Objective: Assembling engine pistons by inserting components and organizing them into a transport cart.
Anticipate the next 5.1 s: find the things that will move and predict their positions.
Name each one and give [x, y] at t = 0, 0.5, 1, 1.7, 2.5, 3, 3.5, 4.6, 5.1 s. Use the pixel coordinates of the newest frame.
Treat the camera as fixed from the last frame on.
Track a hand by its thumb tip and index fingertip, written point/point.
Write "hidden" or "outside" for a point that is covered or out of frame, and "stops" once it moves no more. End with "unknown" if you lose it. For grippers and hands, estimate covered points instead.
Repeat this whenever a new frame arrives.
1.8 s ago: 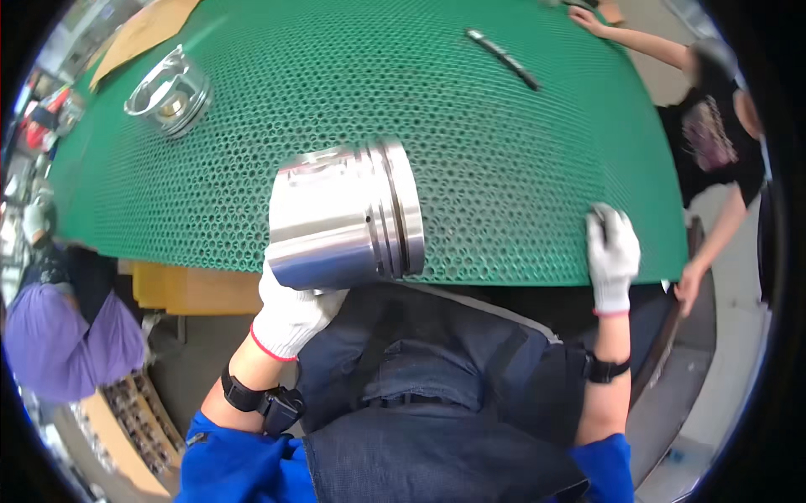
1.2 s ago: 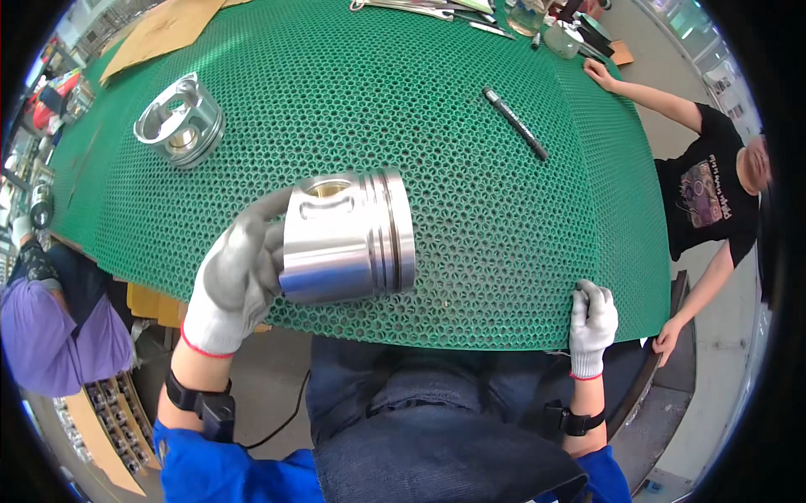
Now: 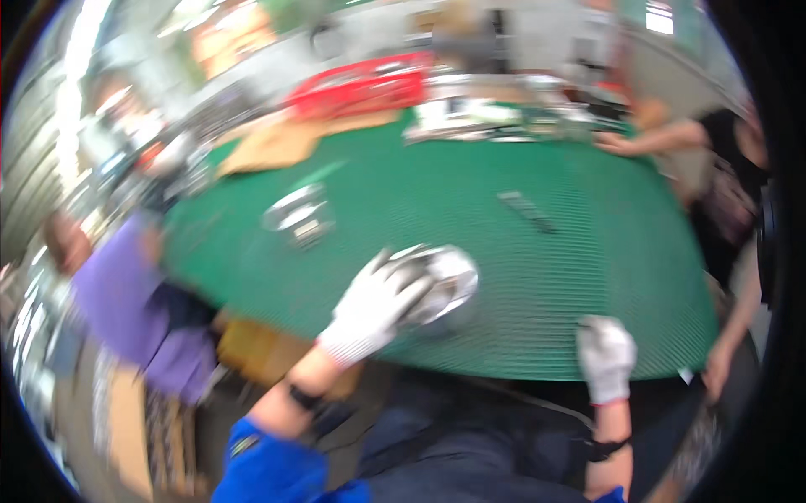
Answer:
silver engine piston: [438, 289] [459, 280] [464, 288] [479, 346] [480, 314] [459, 296] [444, 318] [492, 308] [492, 307]
slim metal deburring scraper: hidden hidden hidden hidden [510, 336] [549, 368] hidden [520, 334] [518, 333]
left hand: [412, 303]/[431, 277] [421, 299]/[413, 278] [421, 307]/[415, 283] [480, 332]/[501, 298] [503, 279]/[508, 264] [447, 261]/[456, 234] [396, 328]/[379, 290] [522, 274]/[524, 267] [524, 266]/[529, 260]
right hand: [586, 327]/[587, 321] [601, 321]/[604, 308] [612, 333]/[615, 321] [558, 360]/[554, 357] [512, 343]/[526, 339] [550, 377]/[552, 379] [554, 395]/[540, 409] [519, 344]/[525, 339] [538, 339]/[553, 328]

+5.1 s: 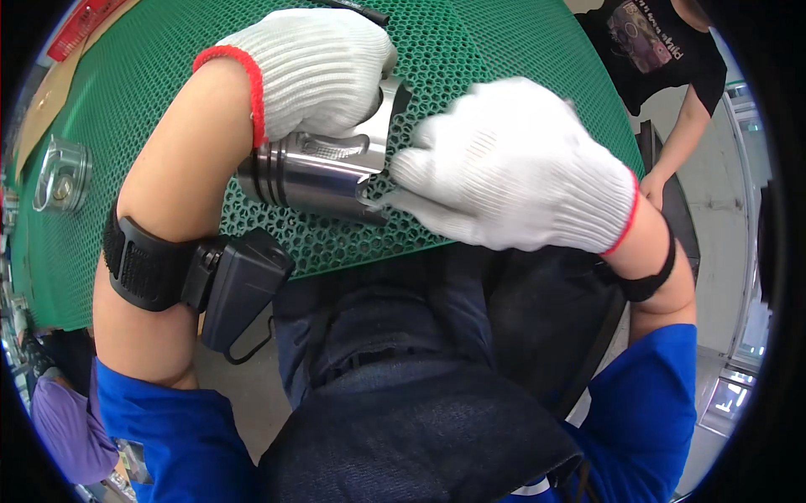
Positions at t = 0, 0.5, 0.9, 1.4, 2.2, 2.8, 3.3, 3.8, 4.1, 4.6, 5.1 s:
silver engine piston: [325, 153] [231, 177] [182, 179] [175, 200] [21, 255] [35, 260] stops
slim metal deburring scraper: [378, 204] [405, 97] [401, 71] stops
silver engine piston: hidden hidden hidden hidden hidden hidden [528, 433] [528, 433] [522, 425] [514, 437] [583, 449]
left hand: [358, 77]/[367, 66] [183, 237]/[158, 173] [216, 394]/[222, 246] [228, 270]/[209, 221] [49, 200]/[34, 195] [342, 357]/[324, 349] [468, 265]/[507, 233] [431, 224]/[451, 148] [430, 217]/[452, 144] [438, 226]/[478, 171] [397, 297]/[426, 210]
right hand: [417, 197]/[441, 173] [420, 114]/[389, 82] [461, 142]/[439, 103] [490, 165]/[478, 130] [519, 172]/[513, 143] [565, 246]/[560, 212] [549, 416]/[548, 414] [489, 417]/[492, 419] [459, 419]/[468, 421] [463, 414]/[466, 409] [553, 402]/[559, 396]

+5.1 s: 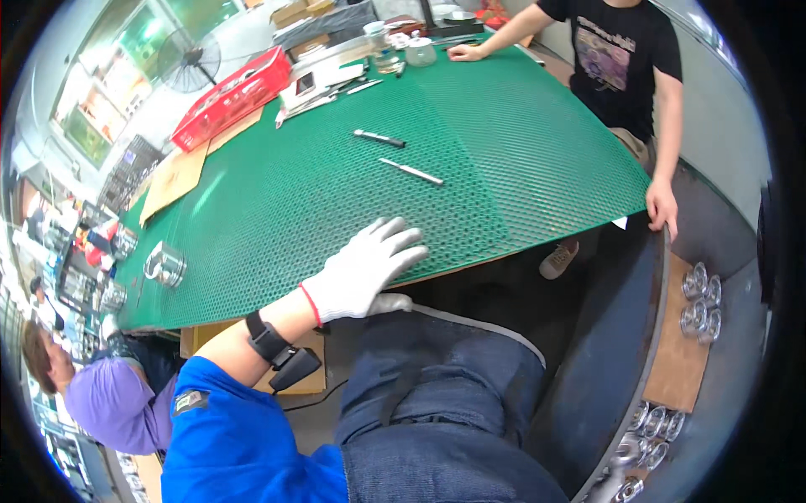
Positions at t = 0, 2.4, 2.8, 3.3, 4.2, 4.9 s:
slim metal deburring scraper: [413, 171] [412, 228] [427, 242] [421, 233] [350, 227] [350, 243]
silver engine piston: [626, 488] [256, 281] [251, 263] [265, 248] [329, 242] [346, 244]
left hand: [409, 308]/[421, 247] [296, 328]/[286, 305] [248, 294]/[242, 283] [290, 288]/[283, 252] [336, 244]/[334, 209] [353, 204]/[355, 193]
right hand: [616, 464]/[624, 457] [431, 214]/[416, 219] [440, 210]/[433, 208] [441, 202]/[424, 196] [368, 238]/[365, 232] [389, 250]/[368, 237]

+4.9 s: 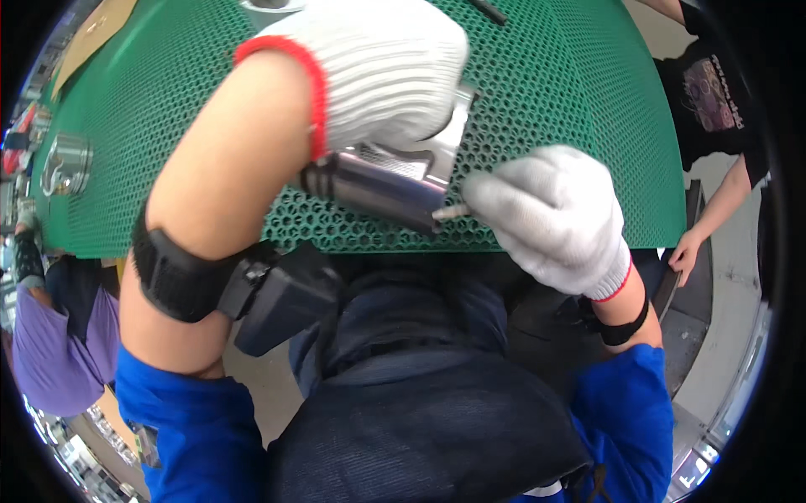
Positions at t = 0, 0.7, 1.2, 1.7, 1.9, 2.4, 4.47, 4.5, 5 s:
slim metal deburring scraper: [453, 211] [494, 185] [514, 186] [478, 198] [449, 191] [438, 224] [522, 201] [523, 199] [537, 185]
silver engine piston: [390, 163] [272, 159] [282, 174] [406, 206] [401, 203] [385, 174] [93, 116] stops
silver engine piston: [271, 10] [271, 10] [271, 10] [271, 10] [271, 10] [271, 10] [287, 23] [272, 39] [281, 215]
left hand: [428, 92]/[431, 70] [308, 242]/[202, 156] [224, 186]/[195, 137] [393, 188]/[426, 123] [403, 173]/[422, 107] [410, 115]/[416, 80] [270, 77]/[268, 30] [255, 91]/[253, 46] [294, 260]/[287, 231]
right hand: [494, 222]/[472, 191] [498, 187]/[470, 170] [534, 182]/[491, 161] [492, 213]/[472, 223] [457, 206]/[450, 213] [451, 234]/[479, 227] [520, 206]/[532, 197] [520, 205]/[532, 196] [537, 186]/[537, 178]

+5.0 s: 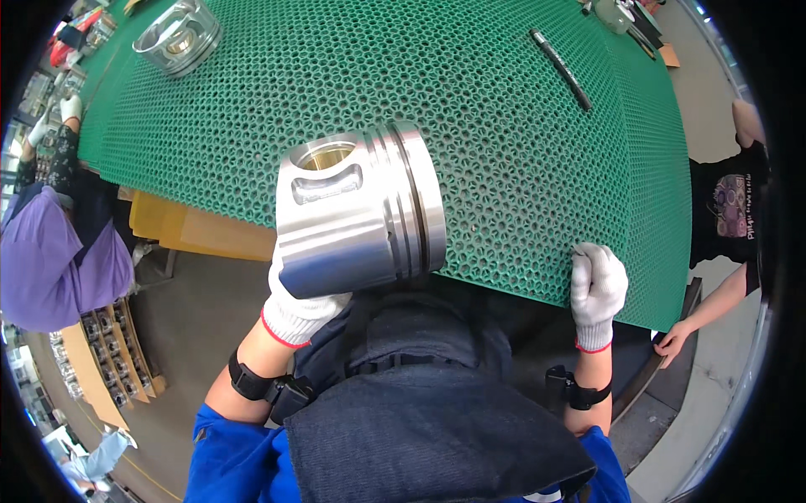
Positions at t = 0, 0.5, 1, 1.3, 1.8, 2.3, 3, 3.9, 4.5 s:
slim metal deburring scraper: [577, 254] [578, 254] [575, 250] [568, 265] [550, 253] [528, 262] [543, 259] [563, 253] [538, 278]
silver engine piston: [360, 210] [345, 132] [378, 140] [425, 171] [524, 257] [500, 204] [404, 177] [536, 256] [506, 209]
left hand: [352, 256]/[357, 227] [228, 155]/[279, 127] [359, 185]/[376, 137] [396, 164]/[392, 97] [496, 241]/[543, 194] [528, 161]/[526, 134] [376, 247]/[295, 129] [512, 241]/[555, 196] [538, 168]/[549, 146]
right hand: [577, 255]/[579, 248] [578, 256]/[581, 251] [572, 254]/[576, 250] [563, 270]/[563, 263] [544, 266]/[520, 272] [527, 267]/[544, 269] [538, 328]/[529, 324] [559, 268]/[529, 273] [538, 283]/[555, 281]

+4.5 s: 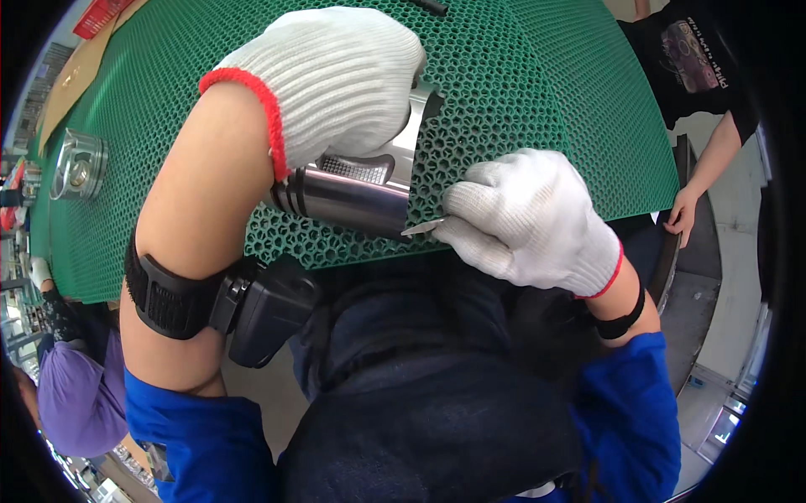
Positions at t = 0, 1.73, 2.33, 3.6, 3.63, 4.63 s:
slim metal deburring scraper: [426, 228] [478, 58] stops
silver engine piston: [359, 170] hidden hidden hidden hidden outside
silver engine piston: hidden hidden [531, 436] [509, 409] [510, 408] [549, 411]
left hand: [381, 106]/[390, 76] [111, 167]/[106, 123] [456, 269]/[503, 235] [489, 187]/[511, 130] [489, 186]/[511, 130] [520, 263]/[547, 189]
right hand: [439, 230]/[469, 217] [543, 181]/[542, 152] [650, 407]/[653, 404] [495, 399]/[498, 405] [495, 396]/[500, 402] [527, 408]/[536, 401]

